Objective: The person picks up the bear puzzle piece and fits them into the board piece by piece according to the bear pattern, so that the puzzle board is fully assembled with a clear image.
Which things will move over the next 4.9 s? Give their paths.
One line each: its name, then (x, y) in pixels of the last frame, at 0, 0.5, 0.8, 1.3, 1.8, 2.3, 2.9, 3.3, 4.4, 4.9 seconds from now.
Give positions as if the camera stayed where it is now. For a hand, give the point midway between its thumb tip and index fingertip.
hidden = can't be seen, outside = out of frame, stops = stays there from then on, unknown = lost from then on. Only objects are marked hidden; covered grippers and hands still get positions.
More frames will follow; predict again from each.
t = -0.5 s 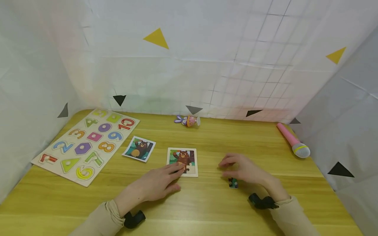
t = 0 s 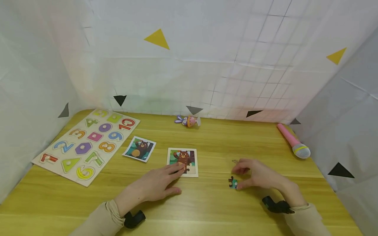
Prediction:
teal and brown jigsaw piece: (233, 183) (233, 182) (233, 179) (233, 176) (232, 174) (231, 174) (209, 167) (197, 165) (191, 168) (192, 169)
right hand: (237, 180) (237, 181) (237, 179) (238, 179) (237, 177) (236, 177) (214, 170) (203, 169) (196, 172) (196, 171)

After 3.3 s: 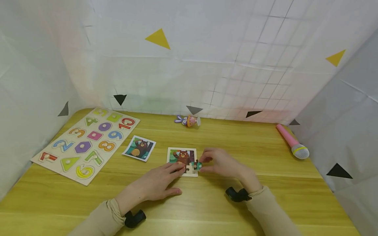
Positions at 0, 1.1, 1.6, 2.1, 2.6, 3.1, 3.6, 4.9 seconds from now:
right hand: (203, 169) (196, 172) stops

